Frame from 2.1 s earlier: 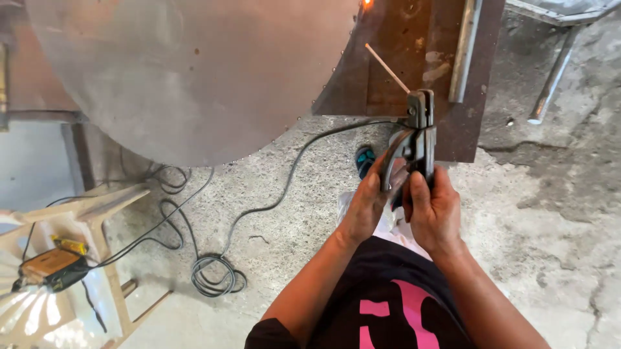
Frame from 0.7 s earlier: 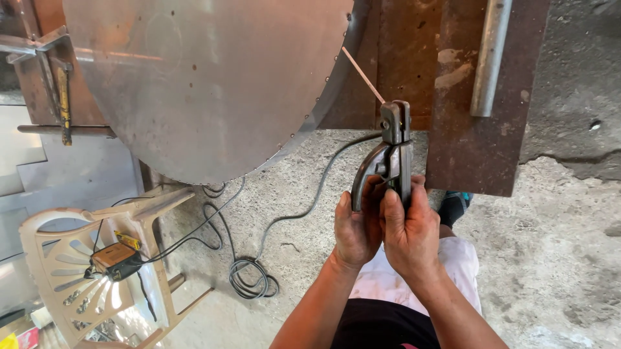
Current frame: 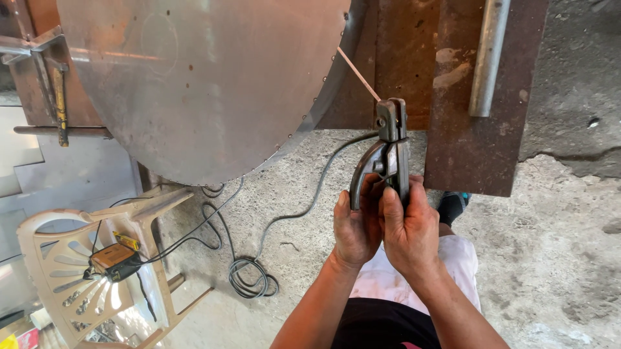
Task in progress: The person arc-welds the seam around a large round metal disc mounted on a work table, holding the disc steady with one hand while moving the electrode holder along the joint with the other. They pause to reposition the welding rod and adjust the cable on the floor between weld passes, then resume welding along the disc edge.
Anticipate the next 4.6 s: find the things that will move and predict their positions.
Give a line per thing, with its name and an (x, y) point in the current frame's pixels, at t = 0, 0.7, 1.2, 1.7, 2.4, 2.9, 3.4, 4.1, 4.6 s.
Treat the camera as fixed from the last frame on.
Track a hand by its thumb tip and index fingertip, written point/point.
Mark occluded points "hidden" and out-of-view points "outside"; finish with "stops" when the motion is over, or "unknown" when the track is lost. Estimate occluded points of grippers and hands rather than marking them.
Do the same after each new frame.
black electrode holder with welding rod: (393, 153) (388, 169) (385, 168) (385, 165) (395, 167) (395, 160) (395, 158) (396, 162) (388, 171)
left hand: (340, 191)/(381, 173) (335, 205)/(393, 171) (334, 207)/(395, 176) (341, 197)/(393, 177) (353, 214)/(306, 140) (352, 212)/(297, 121) (352, 208)/(298, 124) (350, 207)/(300, 123) (345, 220)/(301, 122)
right hand: (387, 192)/(392, 183) (386, 205)/(388, 203) (384, 203)/(387, 197) (383, 200)/(381, 193) (388, 200)/(391, 202) (383, 193)/(385, 196) (381, 191)/(383, 197) (382, 196)/(384, 200) (377, 203)/(381, 205)

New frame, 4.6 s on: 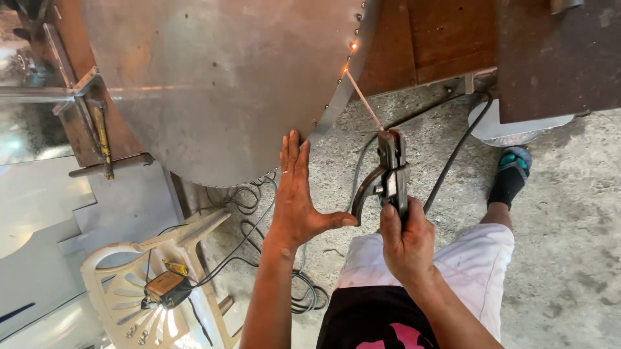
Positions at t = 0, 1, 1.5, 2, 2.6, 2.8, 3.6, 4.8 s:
black electrode holder with welding rod: (393, 174) (396, 183) (394, 175) (393, 172) (390, 183) (389, 181) (390, 194) (392, 194)
left hand: (357, 226)/(304, 138) (359, 227)/(299, 142) (356, 224)/(297, 141) (354, 221)/(297, 139) (352, 229)/(296, 141) (351, 229)/(296, 140) (349, 234)/(292, 145) (348, 235)/(292, 145)
right hand: (386, 207)/(391, 209) (389, 210)/(396, 207) (385, 202)/(389, 207) (385, 200)/(385, 207) (381, 209)/(388, 210) (381, 209)/(387, 210) (383, 218)/(389, 215) (383, 219)/(391, 214)

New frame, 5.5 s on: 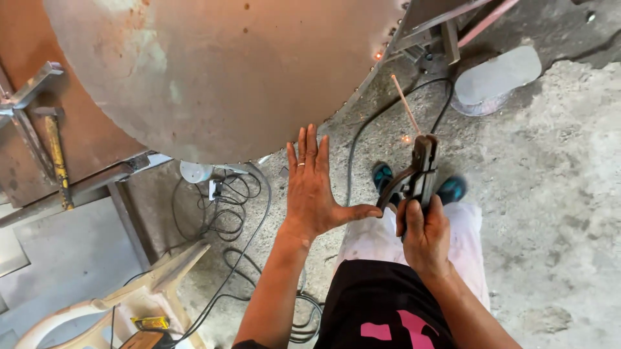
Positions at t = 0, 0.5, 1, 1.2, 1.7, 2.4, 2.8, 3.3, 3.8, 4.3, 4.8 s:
black electrode holder with welding rod: (421, 174) (410, 168) (405, 165) (402, 163) (400, 159) (399, 156) (398, 170) (391, 168) (394, 168) (394, 175) (401, 174)
left hand: (379, 215)/(320, 133) (365, 211)/(317, 130) (360, 206)/(322, 126) (357, 204)/(322, 124) (358, 200)/(324, 121) (358, 195)/(322, 118) (357, 209)/(325, 122) (354, 211)/(325, 124) (355, 208)/(324, 122) (352, 211)/(317, 122) (355, 207)/(319, 115)
right hand: (414, 198)/(409, 209) (402, 195)/(399, 205) (393, 191)/(390, 201) (390, 189)/(391, 194) (389, 185)/(391, 184) (388, 184)/(383, 190) (386, 195)/(387, 198) (383, 194)/(382, 197) (383, 196)/(385, 192) (382, 198)/(389, 193) (386, 197)/(392, 197)

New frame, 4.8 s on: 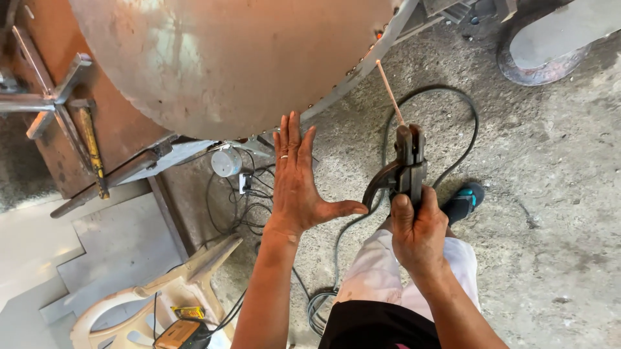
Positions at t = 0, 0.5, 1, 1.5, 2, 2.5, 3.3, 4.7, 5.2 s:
black electrode holder with welding rod: (409, 169) (398, 169) (389, 167) (386, 158) (383, 153) (382, 151) (379, 165) (390, 171) (384, 165)
left hand: (365, 211)/(310, 124) (352, 210)/(308, 114) (336, 197)/(311, 108) (334, 189)/(313, 110) (332, 188)/(311, 108) (333, 185)/(309, 108) (331, 197)/(313, 107) (329, 192)/(317, 101) (326, 186)/(320, 100)
right hand: (398, 195)/(406, 195) (385, 194)/(389, 200) (371, 189)/(363, 195) (368, 180)/(362, 188) (366, 177)/(359, 180) (365, 175)/(359, 177) (364, 188)/(357, 194) (370, 190)/(360, 184) (366, 185)/(358, 193)

